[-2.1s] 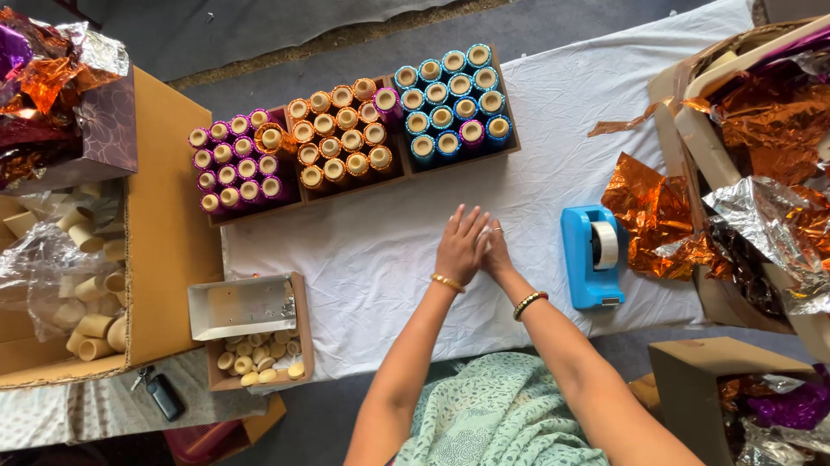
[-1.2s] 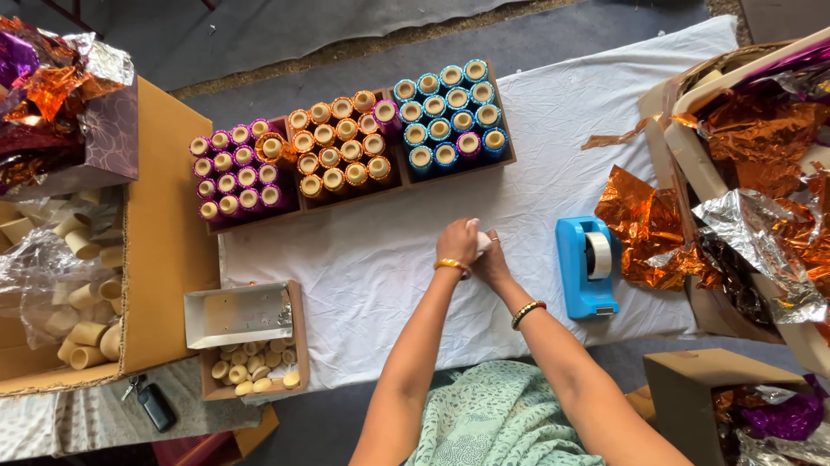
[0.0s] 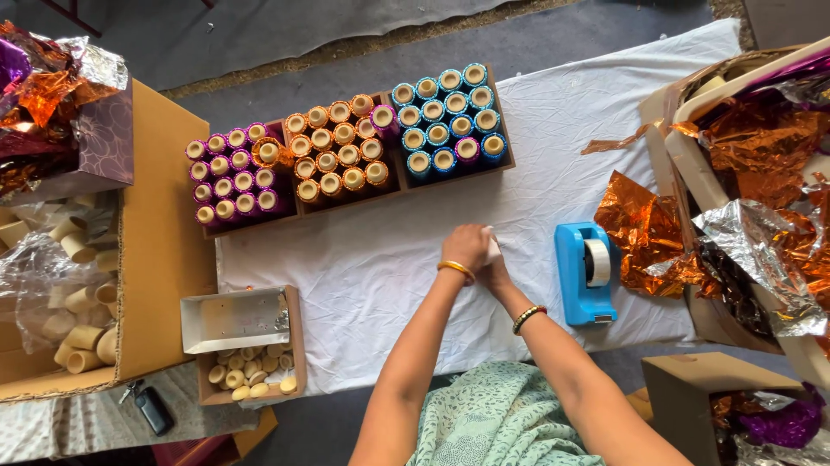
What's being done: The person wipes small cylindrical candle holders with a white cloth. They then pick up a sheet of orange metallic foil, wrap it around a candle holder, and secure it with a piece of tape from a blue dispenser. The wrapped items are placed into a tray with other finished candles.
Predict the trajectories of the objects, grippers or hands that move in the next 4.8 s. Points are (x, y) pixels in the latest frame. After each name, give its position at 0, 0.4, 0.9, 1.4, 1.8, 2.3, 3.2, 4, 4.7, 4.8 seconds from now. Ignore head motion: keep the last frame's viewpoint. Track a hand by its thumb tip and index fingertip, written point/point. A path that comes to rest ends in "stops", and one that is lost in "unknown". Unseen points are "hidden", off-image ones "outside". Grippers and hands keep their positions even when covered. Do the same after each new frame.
cream cylindrical candle holder: hidden hidden (475, 251) (468, 250) (462, 267) (453, 259) (447, 280) (468, 279) stops
small white wiping cloth: (492, 247) (455, 246) (465, 235) (419, 258) (433, 252) (419, 251) (426, 246) (442, 251) stops
left hand: (488, 231)/(483, 230) (496, 247)/(494, 230) (457, 225)/(465, 220) (388, 256)/(400, 233) (441, 250)/(423, 237) (422, 249)/(421, 236) (426, 248)/(431, 240) (446, 254)/(449, 243) (446, 248)/(436, 230) (447, 247)/(443, 232)
right hand: (473, 248)/(471, 234) (478, 245)/(476, 229) (464, 263)/(468, 238) (470, 260)/(485, 230) (452, 281)/(459, 257) (445, 266)/(449, 250) (443, 294)/(438, 260) (466, 281)/(458, 262) (457, 290)/(460, 253) (461, 282)/(456, 256)

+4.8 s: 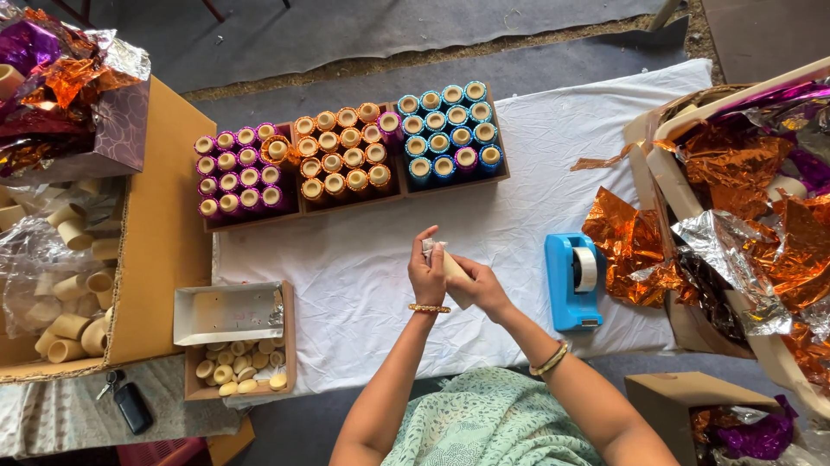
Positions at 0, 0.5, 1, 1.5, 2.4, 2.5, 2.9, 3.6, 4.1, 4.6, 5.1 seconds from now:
cream cylindrical candle holder: (455, 276) (448, 275) (448, 275) (450, 282) (455, 271) (455, 267) (452, 274) (459, 291) (456, 295) (458, 297) (449, 257)
small white wiping cloth: (431, 250) (418, 246) (419, 247) (423, 247) (405, 243) (448, 241) (439, 250) (442, 262) (450, 271) (447, 261) (396, 249)
left hand: (438, 245)/(435, 230) (426, 238)/(432, 234) (428, 240)/(433, 236) (433, 240)/(439, 237) (388, 243)/(395, 225) (423, 248)/(427, 226) (437, 253)/(430, 236) (441, 250)/(446, 245) (443, 255)/(449, 251) (439, 251)/(446, 245) (376, 252)/(393, 240)
right hand: (449, 279)/(446, 256) (443, 282)/(440, 255) (441, 289)/(439, 257) (443, 292)/(438, 271) (447, 289)/(456, 247) (446, 286)/(456, 248) (447, 291)/(454, 252) (449, 299)/(444, 277) (446, 304)/(453, 263) (445, 302)/(452, 251) (457, 255)/(467, 254)

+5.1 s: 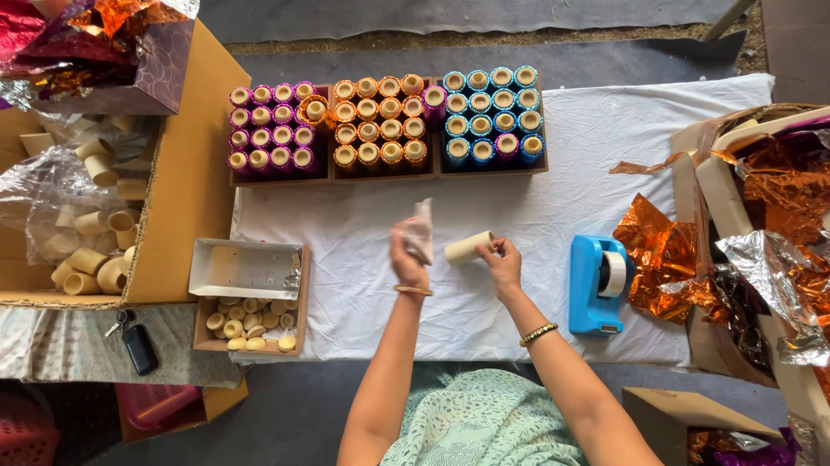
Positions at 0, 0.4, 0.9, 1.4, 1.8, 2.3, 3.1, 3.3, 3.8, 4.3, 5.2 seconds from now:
cream cylindrical candle holder: (468, 247) (473, 265) (466, 251) (458, 259) (451, 266) (439, 268) (463, 271) (464, 274) (462, 278) (465, 268) (465, 275)
small white wiping cloth: (419, 232) (462, 262) (491, 248) (438, 265) (447, 257) (456, 266) (461, 266) (451, 261) (455, 273) (464, 262) (469, 271)
left hand: (397, 232)/(417, 223) (458, 255)/(462, 244) (488, 247)/(493, 248) (467, 267)/(474, 263) (448, 251)/(449, 254) (451, 274)/(463, 259) (456, 258)/(458, 261) (451, 264)/(453, 260) (452, 265)/(454, 267) (461, 254)/(463, 257) (460, 260)/(463, 264)
right hand: (477, 246)/(487, 247) (474, 279)/(485, 274) (486, 269)/(486, 261) (470, 284)/(475, 284) (463, 283)/(467, 278) (464, 282)/(469, 277) (474, 288)/(478, 281) (474, 287)/(480, 281) (472, 288)/(477, 282) (478, 286)/(478, 279) (468, 288)/(473, 284)

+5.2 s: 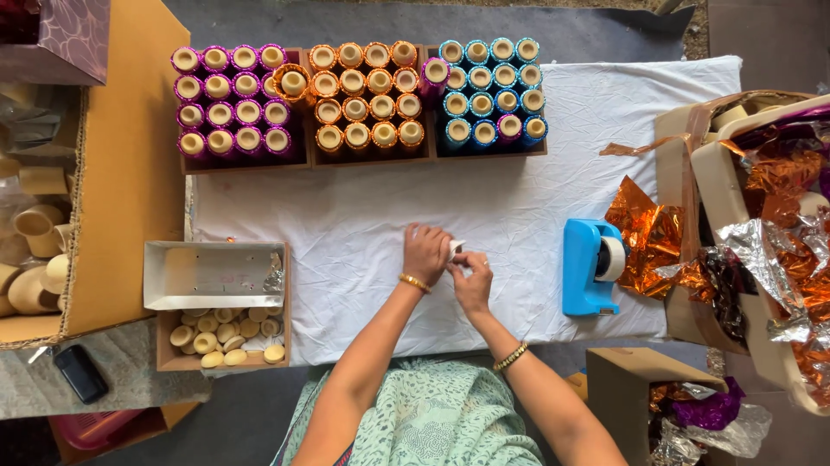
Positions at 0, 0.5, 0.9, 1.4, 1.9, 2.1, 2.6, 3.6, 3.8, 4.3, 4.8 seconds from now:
cream cylindrical candle holder: (453, 252) (452, 257) (458, 252) (431, 242) (450, 250) (456, 248) (451, 251) (486, 205) (479, 212) (479, 212) (511, 207)
small white wiping cloth: (454, 247) (426, 238) (458, 243) (463, 245) (456, 246) (458, 242) (441, 244) (356, 287) (363, 279) (426, 237) (497, 227)
left hand: (445, 236)/(446, 240) (443, 240)/(443, 241) (455, 231)/(453, 236) (455, 235)/(456, 243) (450, 237)/(448, 242) (451, 231)/(450, 241) (440, 237)/(446, 243) (336, 277)/(353, 261) (331, 273)/(339, 259) (230, 303)/(214, 301) (386, 253)/(380, 241)
right hand: (449, 264)/(454, 260) (454, 266)/(459, 262) (454, 266)/(461, 261) (453, 263)/(455, 259) (448, 267)/(451, 263) (452, 264)/(456, 259) (447, 265)/(455, 263) (446, 209)/(453, 190) (367, 280)/(355, 254) (426, 242)/(426, 228) (504, 229)/(500, 197)

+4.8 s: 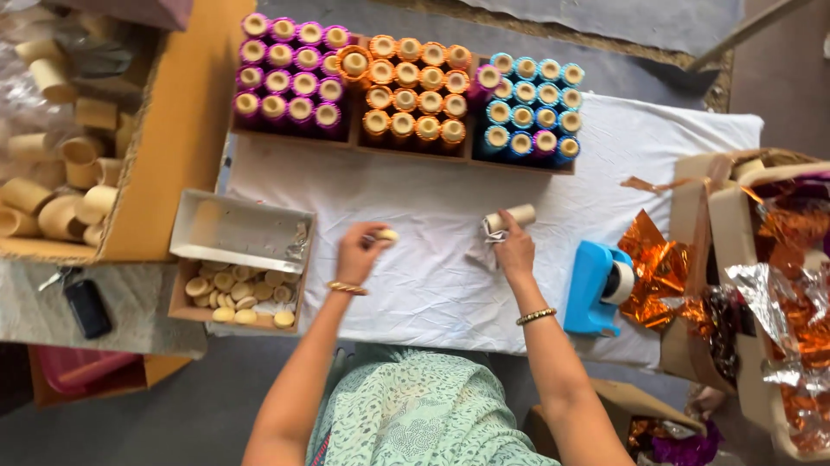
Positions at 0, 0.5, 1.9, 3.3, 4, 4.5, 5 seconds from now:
cream cylindrical candle holder: (511, 219) (561, 213) (548, 211) stops
small white wiping cloth: (493, 237) (541, 234) (483, 226) (448, 233) (462, 231) (460, 231) (469, 223)
small round cream cap: (388, 236) (456, 237) (457, 243) hidden hidden (457, 243) hidden
left hand: (387, 243)/(384, 230) (458, 248)/(458, 226) (454, 253)/(456, 235) (440, 237)/(445, 220) (456, 241)/(453, 229) (451, 222)/(465, 230) (467, 228)/(470, 222)
right hand: (499, 240)/(500, 209) (537, 234)/(546, 225) (482, 241)/(480, 228) (465, 237)/(468, 221) (459, 246)/(459, 241) (456, 248)/(458, 236) (460, 242)/(464, 247)

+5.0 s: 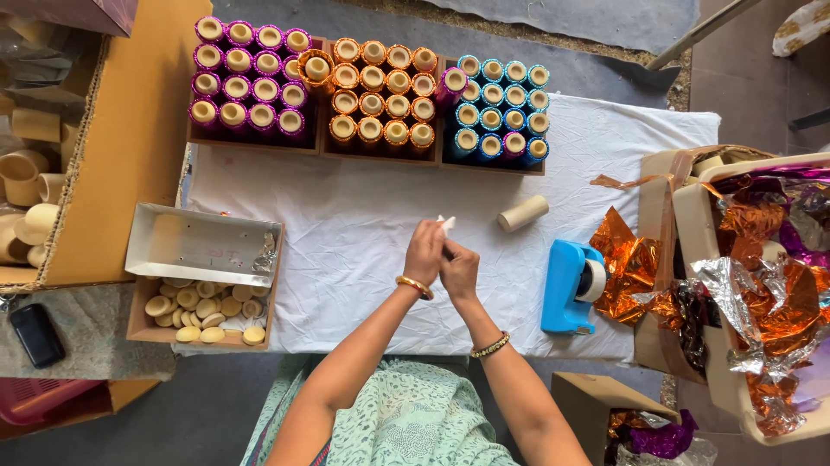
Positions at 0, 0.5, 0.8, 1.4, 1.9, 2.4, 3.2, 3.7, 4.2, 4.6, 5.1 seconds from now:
small white wiping cloth: (445, 225) (440, 236) (427, 236) (446, 222) (447, 221) (444, 218) (348, 195) (362, 192) (416, 216) (420, 223) (419, 229)
small round cream cap: hidden hidden hidden hidden hidden hidden (347, 194) (361, 192) (391, 215) (417, 234) (421, 232)
left hand: (443, 231)/(446, 224) (434, 229)/(442, 233) (417, 234)/(432, 234) (431, 220)/(443, 221) (439, 223)/(446, 222) (438, 225)/(447, 220) (328, 176)/(346, 172) (345, 173)/(364, 172) (405, 212)/(420, 216) (409, 214)/(426, 212) (407, 223)/(421, 220)
right hand: (438, 244)/(441, 250) (436, 252)/(435, 246) (428, 257)/(426, 248) (439, 249)/(440, 240) (438, 247)/(439, 238) (444, 240)/(446, 234) (353, 417)/(321, 401) (378, 329)/(366, 320) (409, 243)/(411, 232) (422, 240)/(421, 229) (424, 240)/(429, 224)

